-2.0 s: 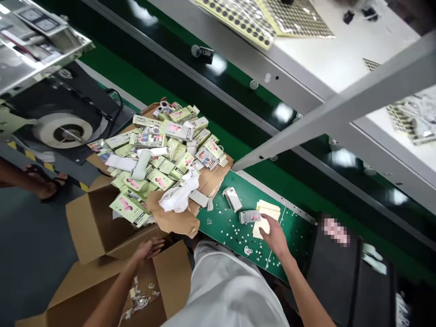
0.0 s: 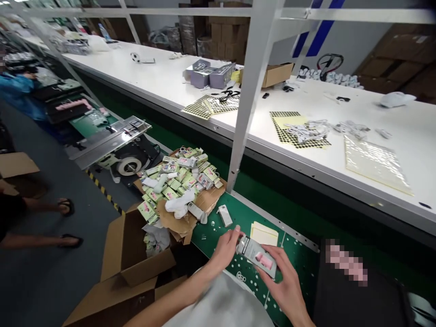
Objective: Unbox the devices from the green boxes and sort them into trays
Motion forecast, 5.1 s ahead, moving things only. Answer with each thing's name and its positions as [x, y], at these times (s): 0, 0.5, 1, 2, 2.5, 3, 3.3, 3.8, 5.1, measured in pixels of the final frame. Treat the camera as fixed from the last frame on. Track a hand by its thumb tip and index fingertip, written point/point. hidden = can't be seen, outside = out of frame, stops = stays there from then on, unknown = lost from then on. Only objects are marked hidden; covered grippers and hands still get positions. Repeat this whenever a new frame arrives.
grey product box with pink picture: [260, 257] [245, 250] [263, 243] [272, 242] [291, 259] [241, 251] [248, 245] [235, 236] [264, 251]
white handheld device: hidden hidden [234, 243] [228, 236] [234, 241] [227, 252] [223, 257] [201, 266] hidden
left hand: [241, 227]/[246, 238] [239, 228]/[241, 239] [237, 233]/[240, 235] [226, 232]/[224, 230] [233, 230]/[229, 233] [231, 241]/[223, 248] [223, 237]/[220, 250] [201, 250]/[199, 256] [251, 281]/[251, 275]
right hand: [259, 264]/[259, 247] [236, 257]/[244, 236] [263, 250]/[270, 232] [281, 247]/[284, 241] [280, 254]/[277, 245] [244, 239]/[237, 240] [249, 233]/[244, 234] [227, 240]/[231, 226] [256, 247]/[259, 245]

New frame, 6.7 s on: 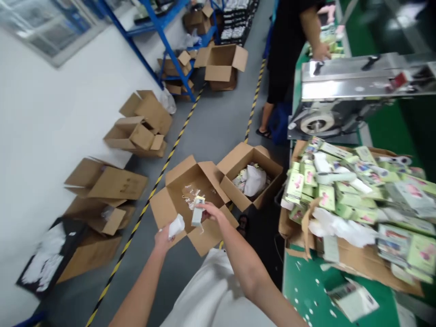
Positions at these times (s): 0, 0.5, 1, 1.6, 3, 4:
grey product box with pink picture: [198, 213] [203, 214] [242, 177] hidden hidden hidden
white handheld device: [176, 226] [192, 225] [181, 220] [262, 219] [222, 223] outside
green product box: [294, 186] [294, 186] [294, 186] [294, 186] [294, 186] [316, 179]
left hand: [171, 224]/[171, 226] [190, 211]/[191, 213] [181, 212]/[180, 217] [253, 203]/[259, 208] [223, 213]/[218, 213] [333, 201]/[325, 195]
right hand: [191, 206]/[195, 206] [201, 207]/[201, 207] [244, 167]/[241, 171] [283, 215]/[276, 213] unknown

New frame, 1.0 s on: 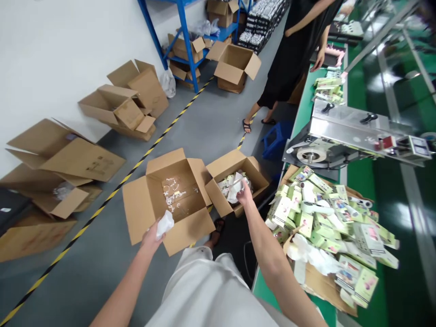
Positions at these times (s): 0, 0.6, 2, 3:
white handheld device: [165, 223] [257, 243] [210, 235] outside
green product box: [282, 211] [282, 211] [282, 211] [308, 210]
left hand: [166, 215]/[164, 220] [251, 224]/[254, 229] [214, 226]/[208, 224] [320, 235]/[314, 228]
right hand: [241, 180]/[236, 183] [281, 245]/[271, 240] unknown

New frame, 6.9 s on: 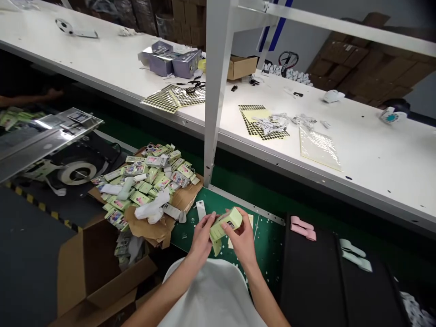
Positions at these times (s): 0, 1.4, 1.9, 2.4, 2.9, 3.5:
green product box: [226, 224] [257, 228] [267, 225] [247, 224] hidden hidden
mint green handheld fan: hidden [241, 217] [218, 193] [219, 205] [234, 217] [383, 295]
left hand: [214, 212]/[215, 216] [235, 212]/[230, 214] [200, 190]/[198, 193] [200, 202]/[200, 203] [217, 218]/[208, 215] [250, 224]/[244, 220]
right hand: [224, 224]/[232, 210] [272, 231]/[267, 218] [288, 227]/[276, 218] [257, 220]/[252, 220] [240, 221]/[235, 219] [370, 292]/[362, 290]

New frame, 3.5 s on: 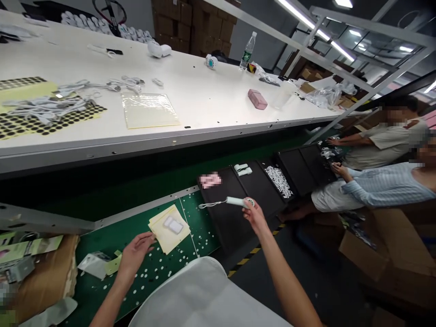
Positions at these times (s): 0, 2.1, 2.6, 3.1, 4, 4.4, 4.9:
mint green handheld fan: [240, 202] [247, 175] [246, 178] [243, 183] stops
grey product box with white back: [94, 265] [94, 265] [94, 265] [124, 250] [125, 271] [132, 270] [136, 278]
right hand: [244, 199]/[245, 199] [249, 179]/[243, 175] [240, 186]/[237, 179] [153, 260]/[151, 259] [114, 298]/[132, 286] [124, 283]/[137, 262] [134, 284]/[130, 271]

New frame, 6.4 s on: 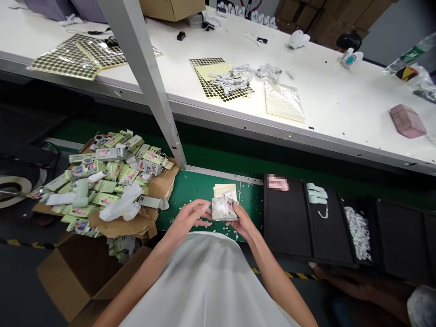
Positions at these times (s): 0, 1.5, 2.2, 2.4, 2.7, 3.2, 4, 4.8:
grey product box with white back: [223, 209] [218, 216] [216, 213] [215, 212] [216, 211] [219, 213] [215, 220] [214, 213]
left hand: [208, 205]/[209, 204] [208, 206]/[197, 216] [200, 198]/[196, 213] [193, 202]/[198, 209] [205, 208]/[199, 210] [205, 206]/[204, 214] [203, 205]/[195, 219] [198, 195]/[193, 210]
right hand: [233, 202]/[222, 202] [225, 207]/[223, 207] [223, 207]/[223, 204] [220, 209]/[222, 203] [219, 208]/[222, 201] [222, 208]/[226, 205] [223, 212]/[223, 209] [223, 207]/[212, 209]

